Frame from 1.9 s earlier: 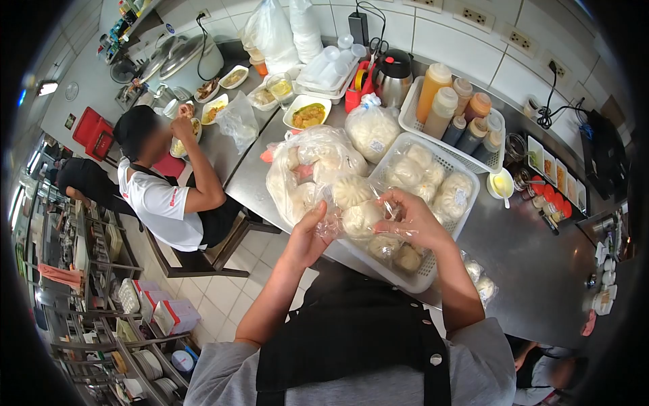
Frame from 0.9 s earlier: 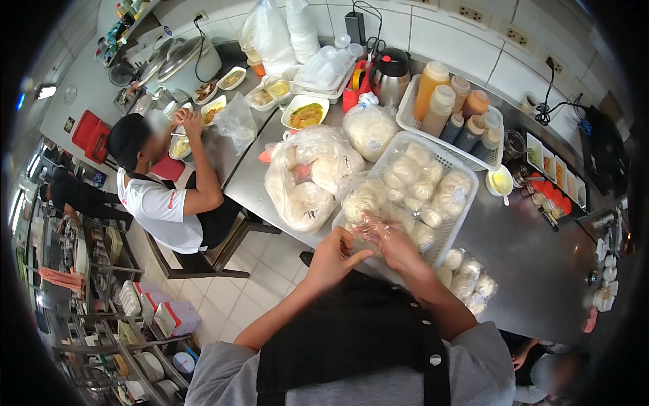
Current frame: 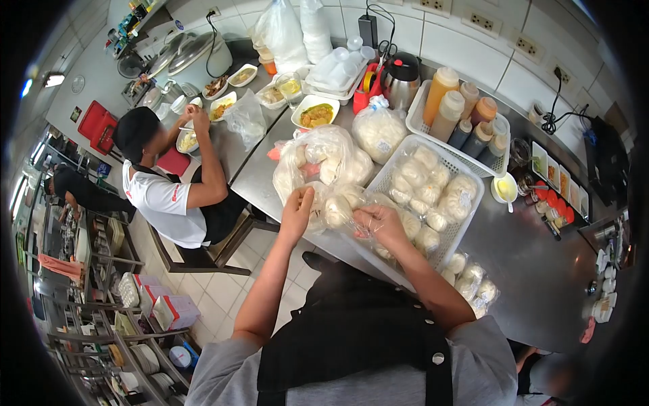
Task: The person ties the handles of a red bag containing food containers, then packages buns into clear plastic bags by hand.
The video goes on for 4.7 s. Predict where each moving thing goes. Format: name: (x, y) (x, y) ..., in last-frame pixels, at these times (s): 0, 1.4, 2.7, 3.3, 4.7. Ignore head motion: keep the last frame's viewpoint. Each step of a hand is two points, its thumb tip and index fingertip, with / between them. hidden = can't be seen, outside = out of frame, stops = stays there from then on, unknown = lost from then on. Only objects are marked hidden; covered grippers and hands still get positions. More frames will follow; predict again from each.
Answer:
clear bag of two buns: (342, 208) (347, 211) (363, 227) (361, 211) (390, 215)
left hand: (308, 189)/(309, 188) (327, 222)/(334, 195) (270, 163)/(269, 157) (356, 232)/(358, 188) (375, 246)/(365, 232)
right hand: (356, 214)/(355, 213) (366, 199)/(362, 194) (368, 234)/(372, 210) (368, 235)/(387, 186) (429, 255)/(428, 231)

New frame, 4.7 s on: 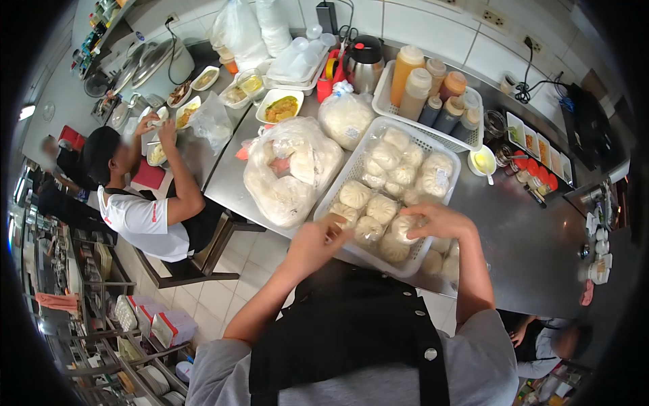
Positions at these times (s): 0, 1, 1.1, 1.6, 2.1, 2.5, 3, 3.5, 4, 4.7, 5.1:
clear bag of two buns: hidden (301, 166) (301, 165) (292, 177) (321, 202) (317, 209) (331, 223) (327, 216) (330, 218) (334, 219) (339, 213)
left hand: (352, 236)/(341, 223) (290, 222)/(288, 204) (296, 215)/(296, 199) (274, 189)/(305, 178) (309, 203)/(324, 184) (302, 215)/(318, 193) (316, 217)/(333, 204) (305, 197)/(327, 198) (311, 198)/(330, 206) (316, 196)/(338, 200) (313, 194)/(333, 183)
right hand: (411, 238)/(406, 213) (294, 129)/(292, 124) (291, 128)/(290, 124) (313, 137)/(301, 132) (373, 189)/(381, 182) (420, 159)/(413, 171) (386, 196)/(369, 185) (363, 216)/(351, 208) (356, 228)/(346, 223) (338, 232)/(353, 243) (365, 199)/(359, 216)

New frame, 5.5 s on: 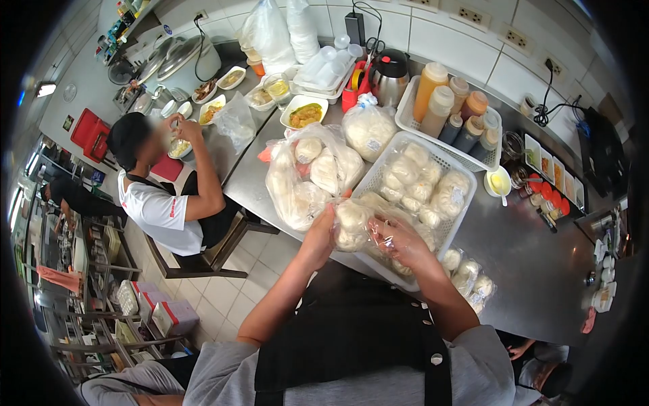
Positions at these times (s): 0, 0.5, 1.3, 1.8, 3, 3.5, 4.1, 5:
clear bag of two buns: (354, 225) (356, 222) (355, 225) (351, 223) (361, 214) (368, 221) (346, 215) (361, 223)
left hand: (333, 203)/(350, 195) (339, 208)/(355, 205) (330, 203)/(344, 195) (317, 198)/(335, 215) (322, 217)/(340, 192) (354, 211)/(362, 200) (316, 187)/(328, 178) (344, 205)/(353, 197)
right hand: (369, 220)/(371, 230) (367, 225)/(372, 233) (369, 222)/(374, 229) (368, 231)/(365, 216) (373, 198)/(371, 192) (371, 200)/(375, 191) (359, 225)/(359, 200) (372, 183)/(363, 183)

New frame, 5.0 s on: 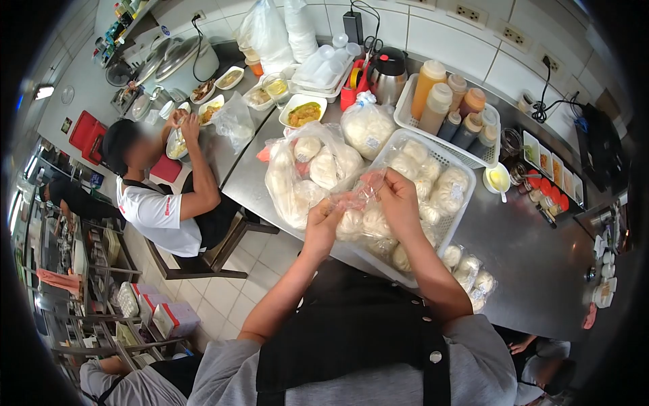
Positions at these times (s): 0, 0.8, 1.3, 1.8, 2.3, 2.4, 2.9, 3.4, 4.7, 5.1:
clear bag of two buns: (362, 219) (362, 208) (358, 204) (389, 176) (397, 171) (397, 189) (395, 180) (393, 192) (394, 189) hidden
clear bag of two buns: hidden hidden hidden hidden hidden hidden hidden hidden (302, 179) (318, 183)
left hand: (344, 201)/(353, 194) (354, 206)/(357, 193) (343, 198)/(352, 187) (377, 196)/(376, 140) (374, 186)/(362, 143) (373, 185)/(361, 143) (379, 201)/(363, 160) (356, 209)/(354, 195) (309, 190)/(286, 160) (308, 188)/(316, 170)
right hand: (372, 179)/(363, 179) (377, 187)/(371, 189) (371, 218)/(374, 194) (401, 209)/(407, 149) (426, 181)/(440, 147) (424, 195)/(435, 162) (399, 206)/(412, 175) (401, 205)/(406, 194) (305, 188)/(301, 165) (355, 178)/(359, 171)

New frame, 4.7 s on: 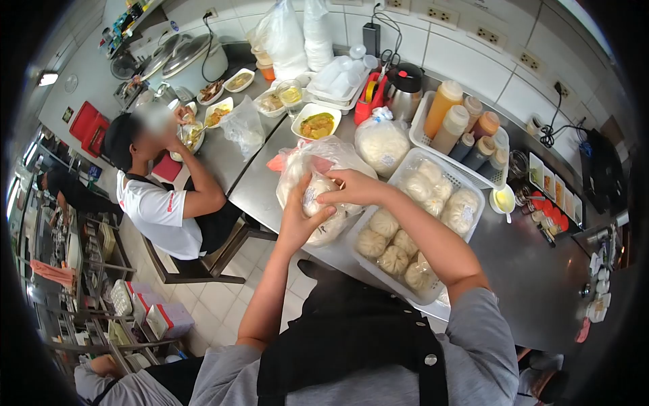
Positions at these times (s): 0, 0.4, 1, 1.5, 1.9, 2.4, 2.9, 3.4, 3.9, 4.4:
clear bag of two buns: (320, 195) (341, 202) (372, 224) (376, 228) (376, 230) (385, 229) (382, 231) (384, 233) (388, 234) (393, 227)
left hand: (328, 207)/(305, 175) (332, 208)/(337, 188) (344, 209)/(371, 206) (349, 210)/(383, 207) (353, 211)/(376, 212) (361, 211)/(378, 210) (367, 210)/(382, 208) (369, 212)/(387, 205) (374, 221)/(383, 213) (370, 219)/(381, 227)
right hand: (324, 204)/(319, 180) (379, 200)/(382, 193) (425, 219)/(427, 218) (418, 232)/(424, 225) (416, 241)/(403, 234) (430, 234)/(415, 220) (406, 246)/(398, 227) (396, 246)/(394, 243) (410, 225)/(406, 235) (419, 216)/(417, 228)

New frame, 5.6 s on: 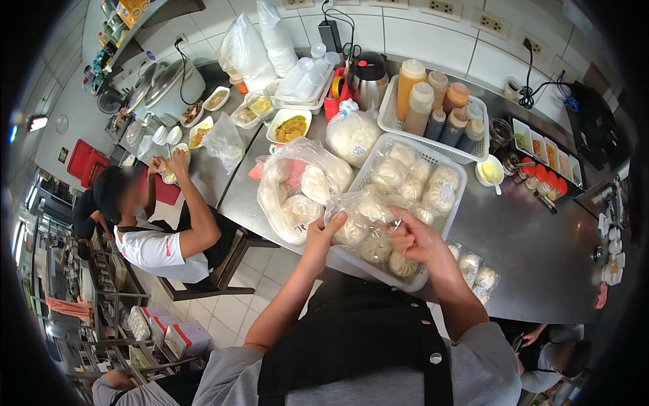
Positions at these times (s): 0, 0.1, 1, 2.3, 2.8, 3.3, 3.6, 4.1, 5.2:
clear bag of two buns: (361, 217) (361, 218) (353, 227) (352, 220) (358, 229) (368, 221) (367, 218) (373, 229) (367, 227)
left hand: (342, 215)/(347, 215) (342, 214)/(344, 213) (341, 236)/(346, 215) (314, 213)/(342, 199) (365, 236)/(364, 220) (340, 204)/(352, 188) (353, 206)/(356, 192) (358, 210)/(368, 211) (349, 212)/(362, 205)
right hand: (394, 207)/(381, 224) (391, 211)/(377, 226) (373, 230)/(374, 225) (375, 210)/(379, 211) (367, 236)/(373, 220) (372, 229)/(369, 207) (384, 216)/(373, 201) (377, 220)/(374, 205) (395, 182)/(395, 174)

